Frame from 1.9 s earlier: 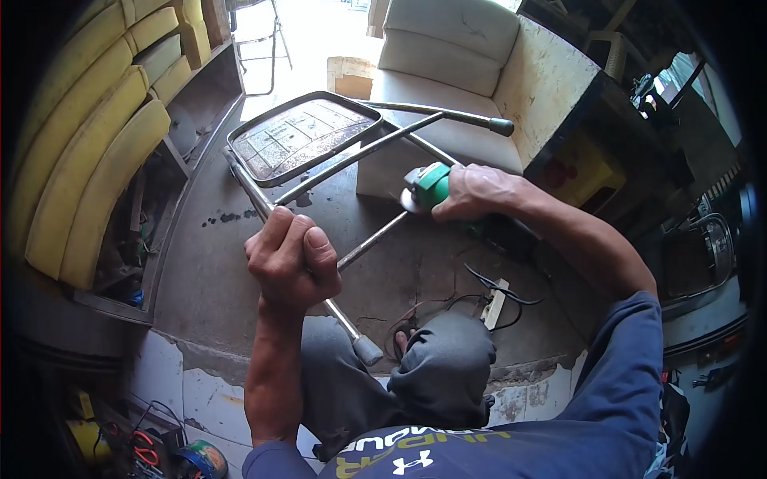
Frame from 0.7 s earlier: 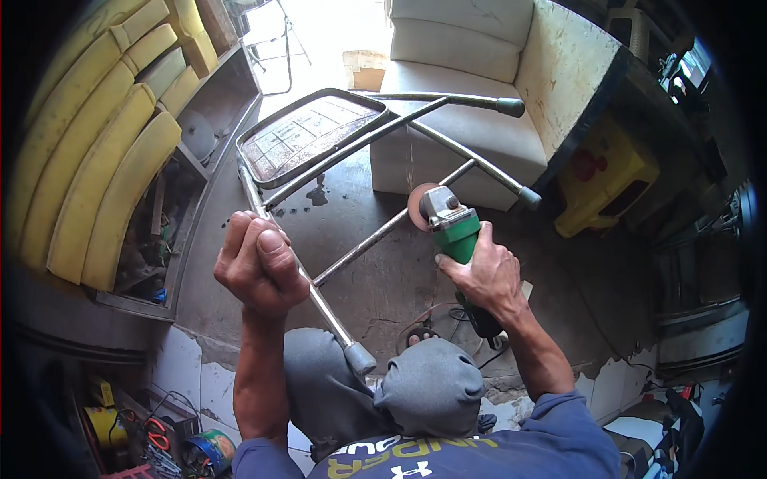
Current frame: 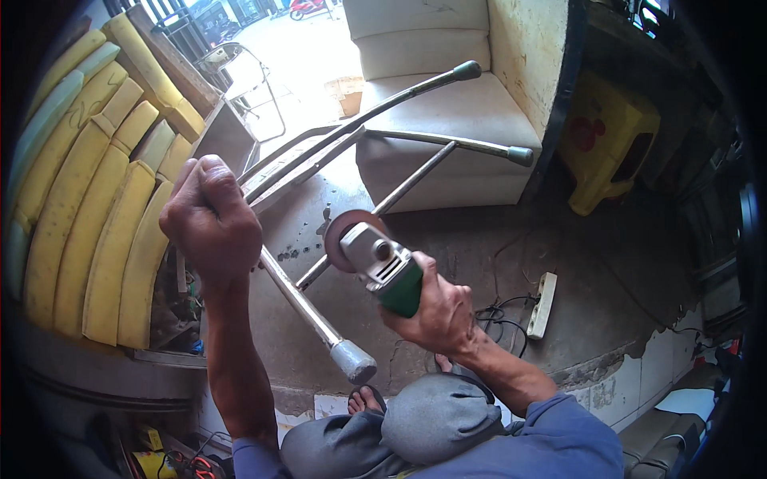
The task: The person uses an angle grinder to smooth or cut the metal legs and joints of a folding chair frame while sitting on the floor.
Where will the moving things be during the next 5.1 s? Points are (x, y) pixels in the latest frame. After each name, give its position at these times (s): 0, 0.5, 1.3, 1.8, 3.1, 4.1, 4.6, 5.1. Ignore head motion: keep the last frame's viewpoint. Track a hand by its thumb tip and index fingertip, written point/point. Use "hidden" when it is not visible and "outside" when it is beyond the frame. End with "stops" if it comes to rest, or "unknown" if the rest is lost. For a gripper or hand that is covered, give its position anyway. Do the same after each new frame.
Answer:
green angle grinder: (401, 291) (459, 220) (461, 217) (460, 213) (454, 217) (459, 192) (398, 223) (461, 199)
rusty metal folding chair: (314, 168) (328, 158) (328, 151) (328, 152) (314, 149) (297, 142) (301, 144) (320, 145)
left hand: (209, 160)/(225, 193) (203, 136)/(222, 178) (216, 134)/(227, 172) (206, 151)/(223, 189) outside outside/(247, 9) outside/(227, 16) outside/(229, 29)
right hand: (385, 306)/(414, 253) (438, 232)/(472, 206) (446, 229)/(476, 199) (443, 219)/(475, 197) (426, 227)/(469, 197) (436, 200)/(471, 190) (366, 238)/(419, 192) (440, 198)/(470, 188)

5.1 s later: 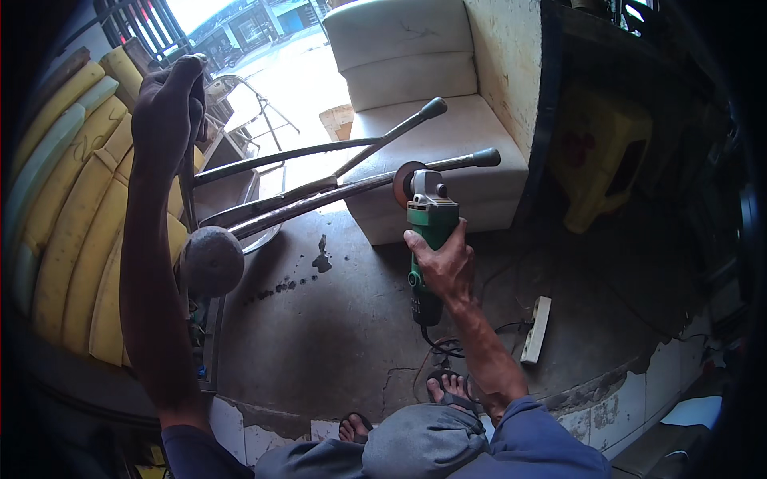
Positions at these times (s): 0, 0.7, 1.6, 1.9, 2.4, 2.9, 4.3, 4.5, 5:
green angle grinder: (431, 234) (435, 249) (473, 221) (462, 190) (467, 198) (455, 190) (441, 185) (442, 222) (409, 280)
rusty metal folding chair: (282, 198) (312, 207) (291, 236) (271, 252) (264, 256) (266, 260) (257, 272) (262, 271) (251, 284)
left hand: (191, 55)/(192, 96) (163, 119)/(171, 154) (255, 265)/(260, 301) (271, 287)/(273, 310) (285, 296)/(281, 319) (291, 303)/(291, 323) stops
right hand: (409, 235)/(442, 221) (435, 235)/(425, 242) (450, 193)/(460, 216) (428, 169)/(440, 185) (437, 176)/(446, 193) (418, 180)/(444, 183) (428, 204)/(459, 186) (428, 245)/(456, 221) (401, 311)/(429, 262)

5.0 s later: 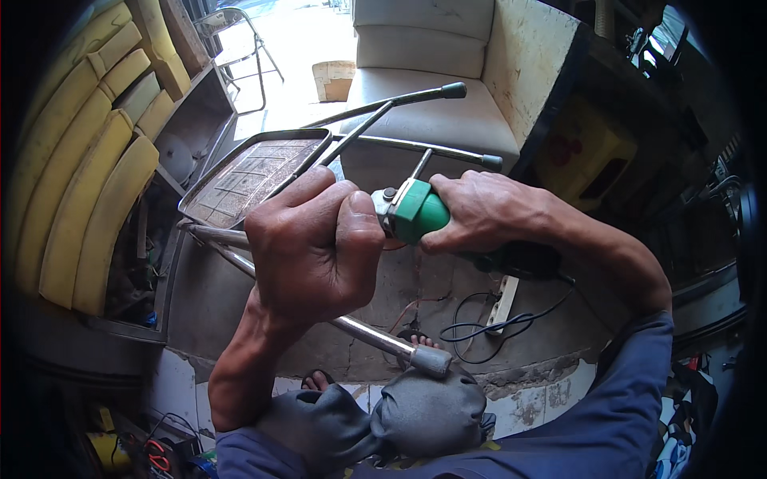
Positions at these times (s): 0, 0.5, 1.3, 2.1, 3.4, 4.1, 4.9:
green angle grinder: (434, 218) (417, 206) (422, 165) (463, 185) (463, 202) (423, 309) (445, 265)
rusty metal folding chair: (309, 171) (295, 185) (303, 183) (339, 161) (350, 157) (335, 175) (274, 206)
left hand: (361, 197)/(346, 227) (365, 204)/(350, 229) (354, 219)/(340, 242) (349, 231)/(333, 251) (344, 245)/(330, 258) (340, 234)/(328, 247) (360, 225)/(347, 246)
right hand: (428, 244)/(450, 206) (397, 239)/(410, 204) (415, 192)/(424, 164) (465, 206)/(479, 170) (455, 215)/(476, 186) (424, 328)/(425, 268) (391, 285)/(405, 252)

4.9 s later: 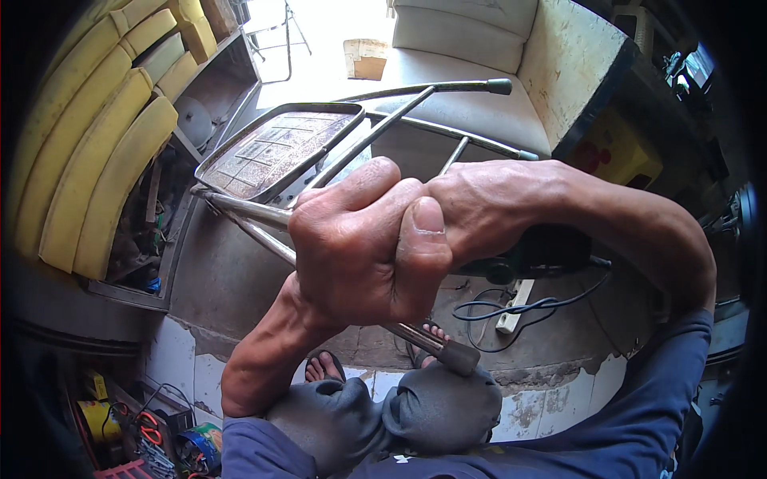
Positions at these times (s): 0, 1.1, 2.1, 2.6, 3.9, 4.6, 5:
green angle grinder: (485, 257) (466, 269) (474, 219) (452, 271) (466, 221) (476, 215) (479, 257)
rusty metal folding chair: (326, 171) (408, 146) (434, 143) (439, 139) (437, 139) (405, 155) (334, 184)
left hand: (431, 205)/(404, 227) (400, 213)/(372, 234) (397, 217)/(364, 247) (394, 227)/(356, 254) (388, 235)/(355, 258) (430, 300)/(396, 298) (442, 303)/(415, 306)
right hand: (430, 273)/(442, 239) (451, 290)/(464, 235) (455, 230)/(485, 204) (442, 286)/(462, 238) (467, 205)/(462, 196) (480, 197)/(470, 197) (479, 241)/(474, 240)

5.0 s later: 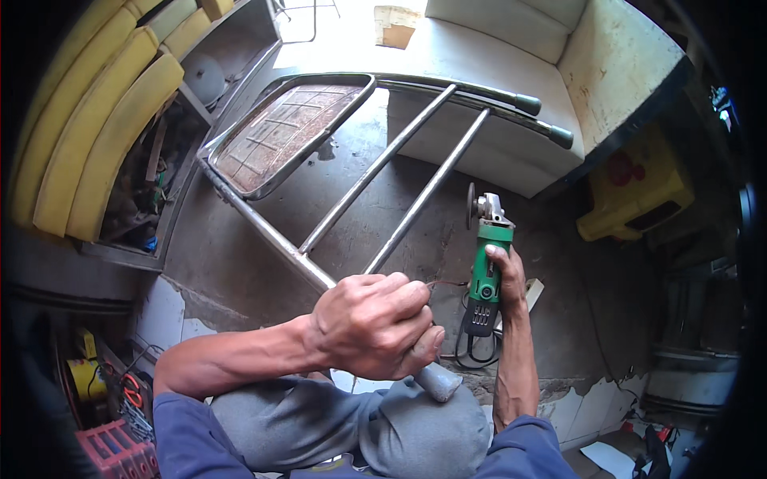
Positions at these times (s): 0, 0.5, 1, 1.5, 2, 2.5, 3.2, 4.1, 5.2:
green angle grinder: (489, 263) (501, 275) (501, 274) (504, 273) (492, 259) (493, 278) (501, 276) (411, 291) (398, 272)
rusty metal folding chair: (330, 174) (316, 174) (322, 186) (288, 172) (280, 187) (266, 183) (272, 151) (303, 139) (343, 143)
left hand: (436, 332)/(405, 329) (418, 318)/(410, 308) (388, 333)/(379, 327) (261, 324)/(250, 321) (220, 304)/(207, 307) (197, 303)/(185, 300) (173, 292)/(162, 294) (374, 316)/(314, 255) (521, 261)/(445, 208)
right hand: (491, 247)/(487, 243) (500, 260)/(496, 256) (497, 263)/(495, 260) (501, 260)/(496, 258) (485, 248)/(480, 247) (487, 267)/(483, 263) (497, 267)/(491, 264) (420, 305)/(431, 282) (402, 285)/(414, 261)

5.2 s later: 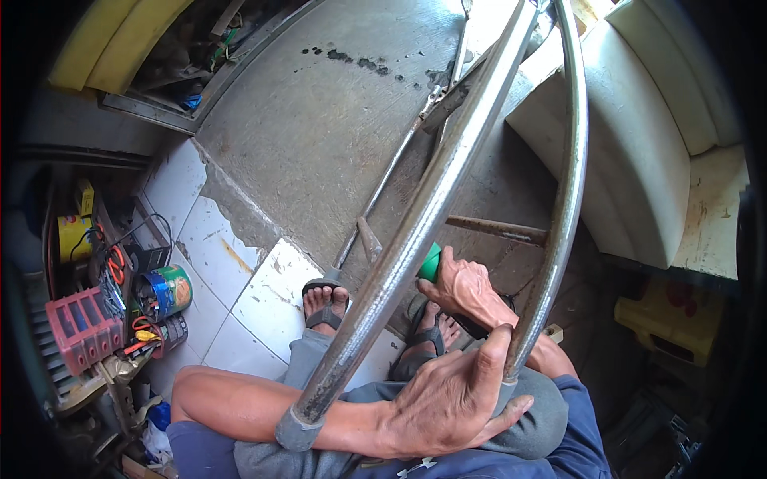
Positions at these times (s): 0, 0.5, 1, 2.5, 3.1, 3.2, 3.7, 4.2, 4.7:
green angle grinder: (430, 263) (414, 241) (458, 247) (454, 193) (422, 191) (421, 195) (469, 195) (465, 203) (457, 273)
rusty metal folding chair: (461, 150) (471, 142) (469, 140) (454, 139) (452, 142) (453, 145) (445, 133) (428, 128) (439, 161)
left hand: (524, 399)/(511, 320) (527, 407)/(512, 323) (522, 411)/(504, 321) (505, 410)/(484, 323) (514, 401)/(498, 317) (513, 403)/(499, 321) (499, 407)/(484, 319) (491, 405)/(473, 318) (513, 403)/(493, 322)
right hand: (426, 278)/(450, 261) (405, 259)/(434, 250) (451, 266)/(475, 245) (468, 205)/(453, 172) (439, 197)/(407, 175) (438, 201)/(408, 179) (478, 198)/(452, 168) (480, 226)/(478, 188) (455, 277)/(445, 235)

